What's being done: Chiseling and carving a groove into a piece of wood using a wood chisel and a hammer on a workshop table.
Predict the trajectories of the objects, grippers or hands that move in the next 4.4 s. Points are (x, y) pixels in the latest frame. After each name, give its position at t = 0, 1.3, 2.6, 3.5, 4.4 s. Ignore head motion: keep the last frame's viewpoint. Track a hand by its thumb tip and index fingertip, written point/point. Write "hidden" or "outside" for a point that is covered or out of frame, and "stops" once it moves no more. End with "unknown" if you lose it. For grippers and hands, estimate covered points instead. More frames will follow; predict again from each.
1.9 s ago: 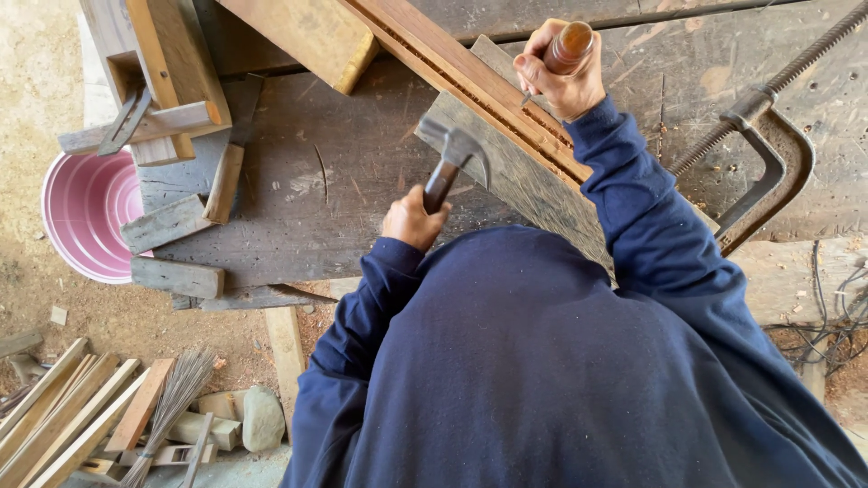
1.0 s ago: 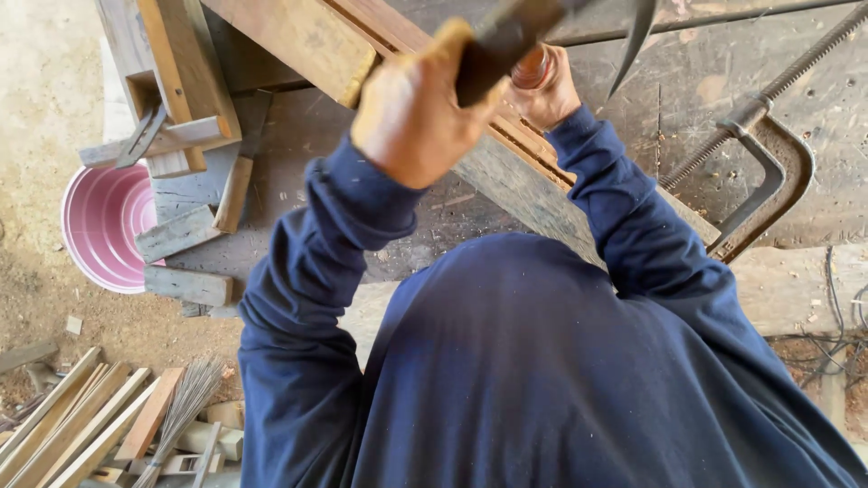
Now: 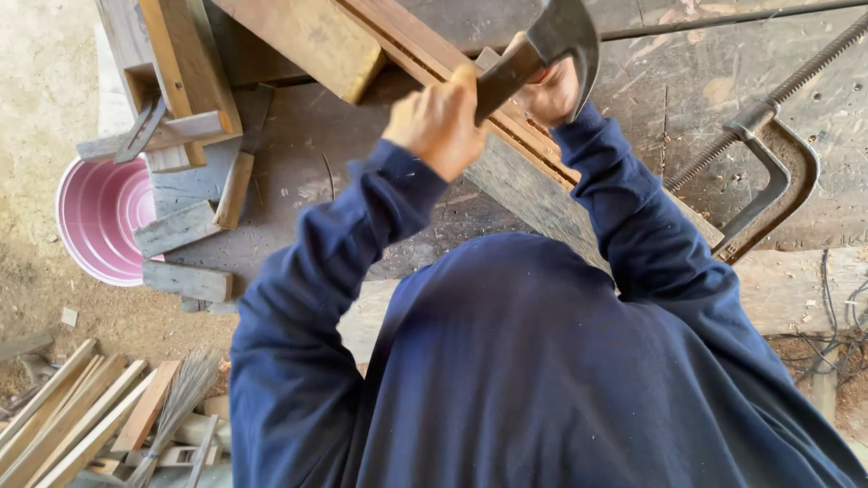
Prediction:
steel claw hammer with dark handle: (532, 52) (426, 153) (437, 164) (548, 80) (553, 28)
chisel with reddish wooden handle: (542, 75) (614, 149) (569, 98) hidden (539, 87)
left hand: (487, 102)/(470, 75) (435, 194)/(418, 199) (443, 204)/(425, 205) (494, 146)/(478, 124) (490, 120)/(467, 90)
right hand: (502, 69)/(505, 72) (596, 134)/(601, 137) (544, 84)/(558, 88) (514, 81)/(529, 79) (507, 92)/(508, 77)

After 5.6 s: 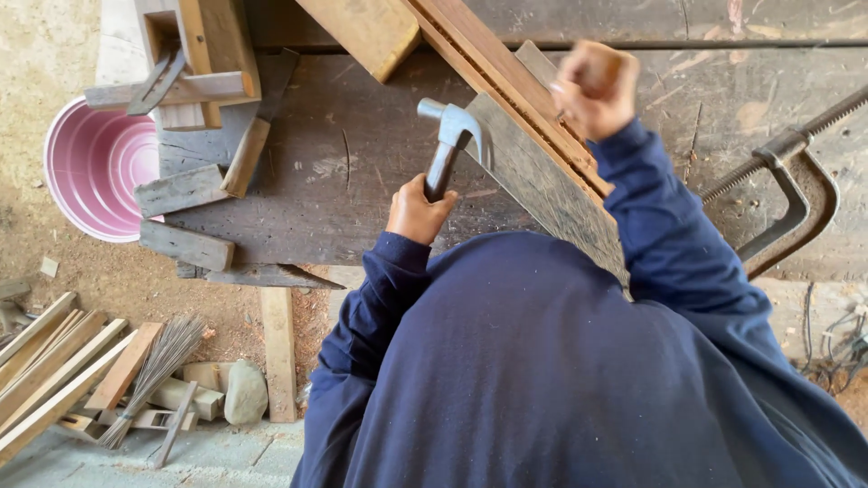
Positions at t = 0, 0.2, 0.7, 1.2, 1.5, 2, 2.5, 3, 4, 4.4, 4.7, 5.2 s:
steel claw hammer with dark handle: (448, 148) (451, 152) (473, 172) (475, 179) (473, 183) (476, 182) (468, 187) (472, 185) stops
chisel with reddish wooden handle: (589, 84) (639, 147) (668, 154) (635, 145) (687, 194) (670, 142) (769, 284) (732, 192) (699, 185) (650, 126) (648, 123) (648, 119)
left hand: (455, 192)/(438, 191) (458, 196)/(438, 196) (470, 212)/(450, 210) (468, 218)/(449, 212) stops
right hand: (560, 78)/(571, 84) (619, 131)/(626, 138) (654, 136)/(661, 136) (620, 129)/(627, 136) (670, 179)/(671, 181) (664, 127)/(664, 131) (763, 270)/(771, 269) (727, 173)/(730, 170) (690, 160)/(690, 163) (631, 99)/(640, 110) (625, 93)/(632, 106) (622, 87)/(630, 102)

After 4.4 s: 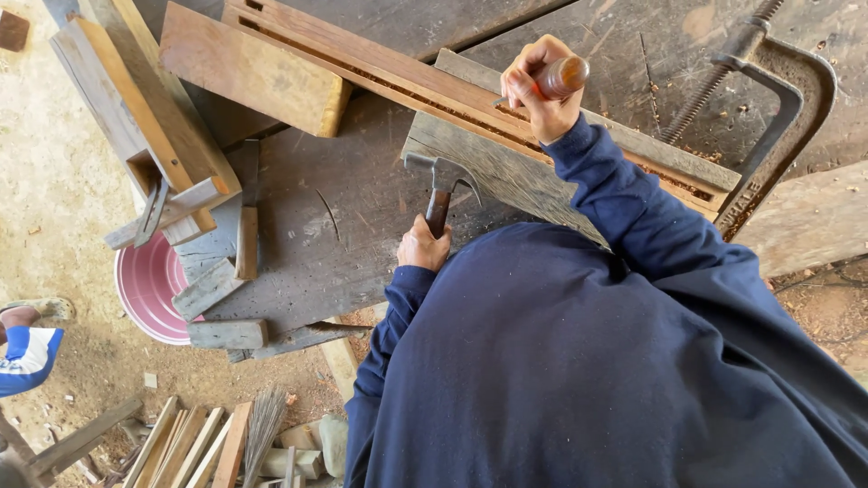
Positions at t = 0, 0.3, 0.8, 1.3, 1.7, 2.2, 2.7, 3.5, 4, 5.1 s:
steel claw hammer with dark handle: (441, 192) (440, 192) (441, 192) (441, 192) (439, 192) (359, 114) (445, 58) outside (451, 97) (375, 161)
chisel with reddish wooden handle: (542, 85) (538, 83) (536, 80) (522, 76) (488, 66) (483, 57) (479, 67) (475, 70) hidden (450, 49)
left hand: (448, 226)/(429, 228) (447, 226)/(429, 228) (447, 226)/(429, 228) (448, 226)/(429, 228) (447, 226)/(428, 228) (396, 160)/(376, 164) (446, 124)/(420, 114) (428, 82)/(400, 72) (420, 149)/(403, 135) (404, 197)/(396, 206)
right hand: (511, 70)/(527, 75) (502, 68)/(517, 75) (497, 64)/(514, 72) (482, 65)/(501, 74) (447, 79)/(467, 75) (446, 77)/(462, 74) (454, 86)/(452, 57) (463, 57)/(461, 56) (454, 100)/(446, 78) (416, 69)/(431, 67)

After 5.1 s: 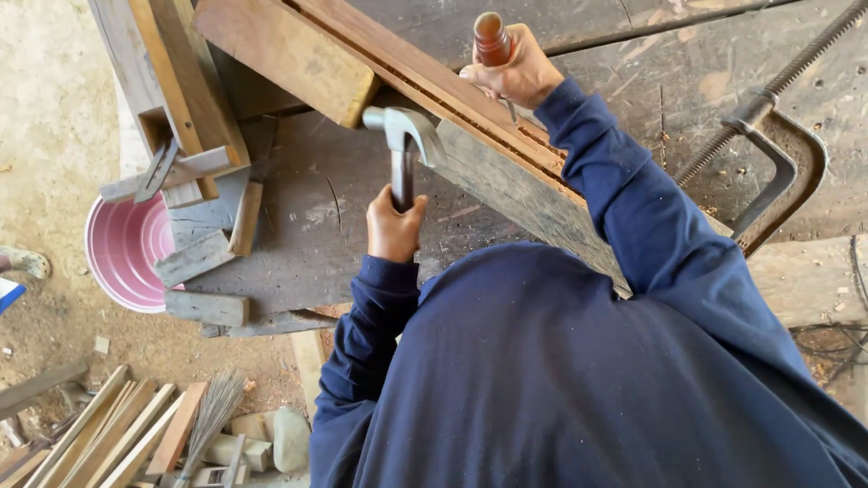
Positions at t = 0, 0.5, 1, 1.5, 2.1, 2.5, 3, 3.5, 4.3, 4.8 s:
steel claw hammer with dark handle: (401, 153) (432, 168) (432, 173) stops
chisel with reddish wooden handle: (498, 61) (463, 40) (470, 47) (589, 110) (570, 105) (581, 115) (568, 117) (571, 124) (551, 99) (541, 97)
left hand: (424, 194)/(413, 202) (442, 207)/(430, 210) stops
right hand: (461, 73)/(476, 74) (428, 45)/(441, 44) (427, 33)/(442, 40) (568, 95)/(577, 100) (552, 91)/(563, 93) (562, 99)/(573, 105) (548, 104)/(561, 110) (551, 109)/(561, 115) (524, 79)/(539, 86) (507, 82)/(525, 90)

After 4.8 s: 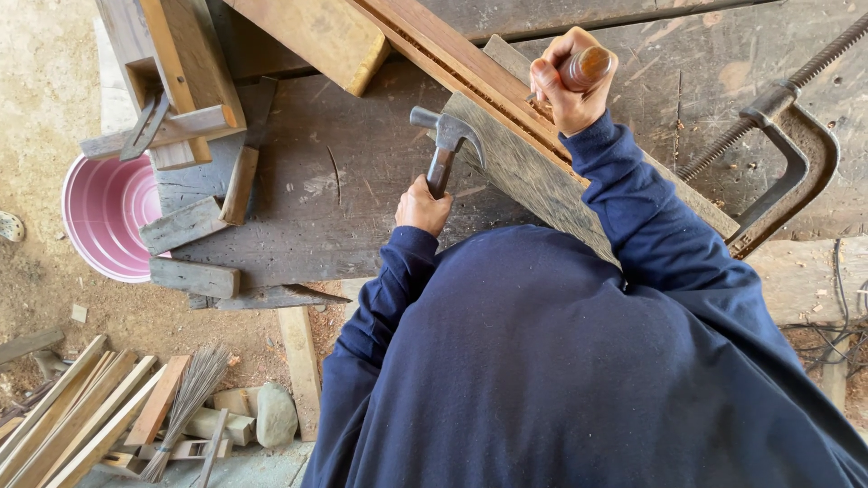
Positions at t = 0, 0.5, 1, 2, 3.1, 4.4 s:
steel claw hammer with dark handle: (443, 152) (443, 150) (408, 14) (514, 78) (432, 152) (448, 162)
chisel with reddish wooden handle: (567, 79) (551, 68) (534, 64) hidden (605, 110) (572, 72)
left hand: (445, 193)/(433, 191) (445, 192)/(431, 190) (445, 25)/(431, 36) (469, 132)/(461, 117) (438, 194)/(422, 195) (445, 204)/(429, 199)
right hand: (533, 59)/(550, 70) (513, 63)/(531, 70) (499, 67)/(514, 70) (500, 59)/(503, 66) (592, 96)/(599, 99) (549, 55)/(562, 59)

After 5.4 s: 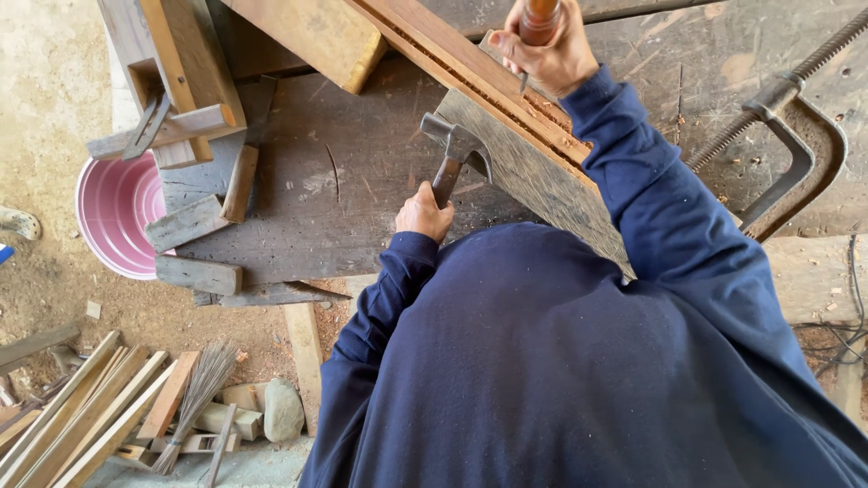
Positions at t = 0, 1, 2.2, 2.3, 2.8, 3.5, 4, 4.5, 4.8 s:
steel claw hammer with dark handle: (452, 161) (560, 4) (504, 94) (461, 101) (438, 163) (455, 170) stops
chisel with reddish wooden handle: (534, 35) (540, 54) (531, 54) (531, 54) (462, 20) (621, 124) (619, 103) (583, 74) (580, 72)
left hand: (449, 202)/(432, 198) (496, 79)/(484, 59) (481, 150)/(469, 140) (467, 159)/(454, 139) (440, 204)/(428, 203) (448, 212)/(433, 205) stops
right hand: (493, 35)/(511, 38) (521, 49)/(532, 33) (501, 65)/(509, 61) (496, 59)/(509, 61) (429, 30)/(436, 17) (604, 102)/(609, 106) (606, 86)/(615, 85) (559, 57)/(572, 63) (556, 57)/(569, 63)

